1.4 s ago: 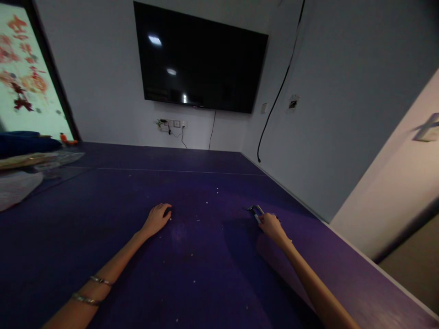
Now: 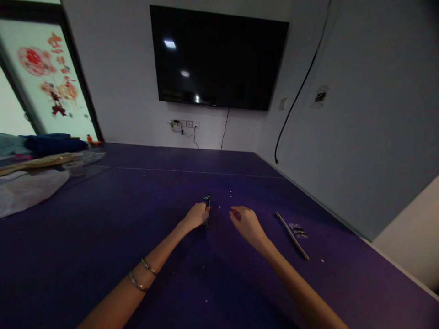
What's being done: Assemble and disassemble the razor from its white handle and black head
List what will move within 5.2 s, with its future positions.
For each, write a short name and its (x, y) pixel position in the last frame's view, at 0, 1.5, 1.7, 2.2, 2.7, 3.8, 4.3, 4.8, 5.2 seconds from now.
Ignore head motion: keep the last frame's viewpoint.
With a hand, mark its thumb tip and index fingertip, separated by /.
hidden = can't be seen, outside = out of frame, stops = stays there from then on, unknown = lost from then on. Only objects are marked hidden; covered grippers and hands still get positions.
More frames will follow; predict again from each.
white toothbrush: (292, 236) (292, 236) (292, 235) (280, 232) (222, 224) (218, 221) stops
pack of razor blade cartridges: (298, 230) (298, 230) (298, 230) (298, 230) (298, 230) (298, 230) (298, 230) (298, 231) (283, 222)
left hand: (210, 208)/(208, 215) (208, 218)/(202, 218) (207, 220)/(201, 220) (208, 218)/(203, 222) (208, 216)/(203, 222) (204, 214)/(202, 222) stops
right hand: (231, 213)/(228, 209) (291, 229)/(293, 234) (289, 232)/(298, 242) (277, 231)/(281, 239) (222, 222)/(225, 226) (281, 224)/(268, 214) (308, 235)/(294, 221) (307, 235)/(295, 224) (288, 229)/(280, 218)

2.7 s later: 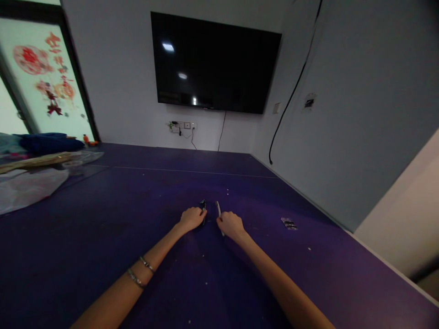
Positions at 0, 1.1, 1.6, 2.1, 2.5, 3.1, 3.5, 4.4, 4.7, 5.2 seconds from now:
pack of razor blade cartridges: (289, 224) (289, 224) (289, 224) (289, 224) (276, 216) (229, 210) stops
left hand: (206, 211)/(202, 218) (202, 210)/(200, 218) (202, 210)/(199, 218) (202, 210)/(199, 219) (202, 211)/(200, 219) (201, 212)/(200, 218) (201, 211)/(201, 218) (180, 201)/(181, 201) (178, 204)/(178, 199) (178, 205)/(178, 200)
right hand: (220, 217)/(222, 221) (274, 218)/(262, 209) (298, 228)/(286, 216) (297, 228)/(287, 219) (280, 223)/(274, 214) (234, 215)/(227, 207) (231, 215)/(226, 205) (249, 213)/(247, 206) (252, 214)/(251, 209) (253, 214)/(251, 208)

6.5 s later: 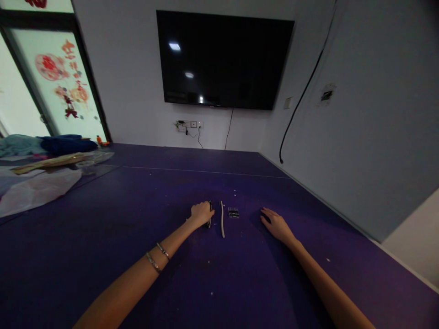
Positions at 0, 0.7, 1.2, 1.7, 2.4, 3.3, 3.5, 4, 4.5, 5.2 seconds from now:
white and black razor handle: (210, 217) (199, 208) (192, 208) (192, 211) (192, 211) (191, 208) (194, 198) (204, 189) (205, 201) (212, 205)
black razor head: (206, 202) (202, 198) (197, 199) hidden hidden hidden hidden hidden hidden hidden
left hand: (214, 210)/(208, 210) (201, 199)/(202, 204) (195, 196)/(198, 203) (197, 198)/(196, 205) (196, 201)/(195, 207) (195, 196)/(195, 203) (196, 188)/(199, 195) (204, 189)/(209, 190) (210, 199)/(208, 194) (218, 206)/(212, 201)
right hand: (262, 217)/(260, 211) (262, 218)/(260, 211) (262, 217)/(260, 211) (262, 217)/(260, 211) (262, 217)/(260, 211) (262, 217)/(259, 211) (262, 217)/(260, 212) (262, 217)/(260, 211) (263, 216)/(261, 211) (220, 214)/(225, 217)

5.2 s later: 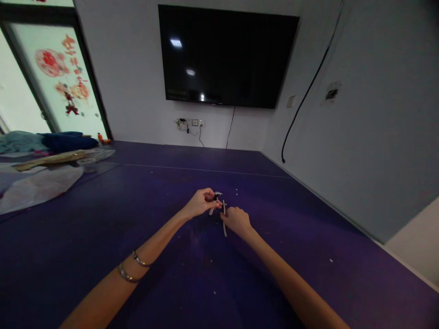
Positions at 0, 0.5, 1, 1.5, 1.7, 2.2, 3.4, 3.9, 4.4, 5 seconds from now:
white toothbrush: (224, 218) (234, 208) (247, 194) (243, 197) (239, 200) (242, 199) stops
right hand: (222, 213)/(227, 216) (233, 205)/(235, 213) (256, 199)/(250, 196) (251, 200)/(246, 196) (249, 203)/(244, 198) (251, 202)/(246, 198) stops

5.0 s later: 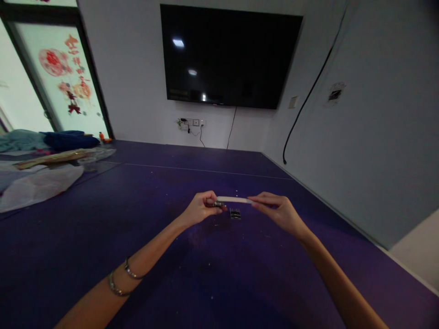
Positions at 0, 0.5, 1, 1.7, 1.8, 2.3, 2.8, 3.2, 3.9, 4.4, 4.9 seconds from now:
white and black razor handle: (217, 204) (217, 206) (218, 207) (218, 207) (217, 206) (215, 208) (219, 208) (220, 208) (216, 201) (213, 194) (215, 194)
white toothbrush: (242, 200) (239, 202) (239, 204) (243, 202) (245, 201) (243, 204) (251, 203) (250, 207) (250, 189) (239, 204) (231, 213)
left hand: (223, 213)/(217, 207) (225, 213)/(218, 207) (224, 214)/(218, 208) (224, 213)/(218, 208) (224, 214)/(218, 208) (224, 214)/(219, 208) (226, 215)/(220, 210) (227, 217)/(221, 211) (222, 201)/(217, 199) (214, 193)/(218, 194) (216, 197)/(218, 199)
right hand: (253, 204)/(246, 200) (251, 205)/(243, 201) (252, 206)/(244, 202) (255, 206)/(248, 201) (256, 204)/(248, 200) (255, 206)/(248, 202) (259, 207)/(252, 203) (257, 210)/(251, 206) (254, 199)/(252, 195) (240, 208)/(241, 213) (235, 220)/(231, 230)

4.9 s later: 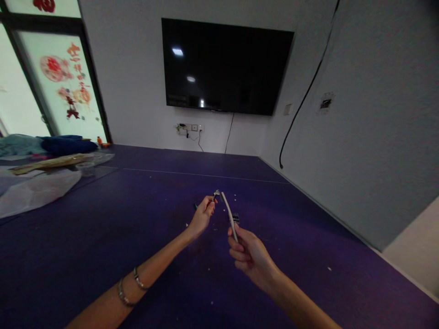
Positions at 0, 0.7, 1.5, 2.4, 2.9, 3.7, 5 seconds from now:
white and black razor handle: (215, 198) (215, 201) (217, 204) (220, 207) (218, 204) (218, 204) (221, 211)
white toothbrush: (230, 218) (227, 221) (232, 222) (232, 221) (230, 224) (225, 227) (247, 215)
left hand: (215, 202)/(217, 204) (218, 204)/(218, 206) (220, 207)/(222, 208) (223, 210)/(223, 210) (221, 209)/(222, 209) (220, 208)/(220, 208) (224, 213)/(229, 213)
right hand: (234, 224)/(230, 234) (231, 227)/(228, 237) (233, 230)/(228, 239) (233, 232)/(230, 240) (232, 230)/(229, 238) (228, 235)/(223, 245) (251, 216)/(250, 228)

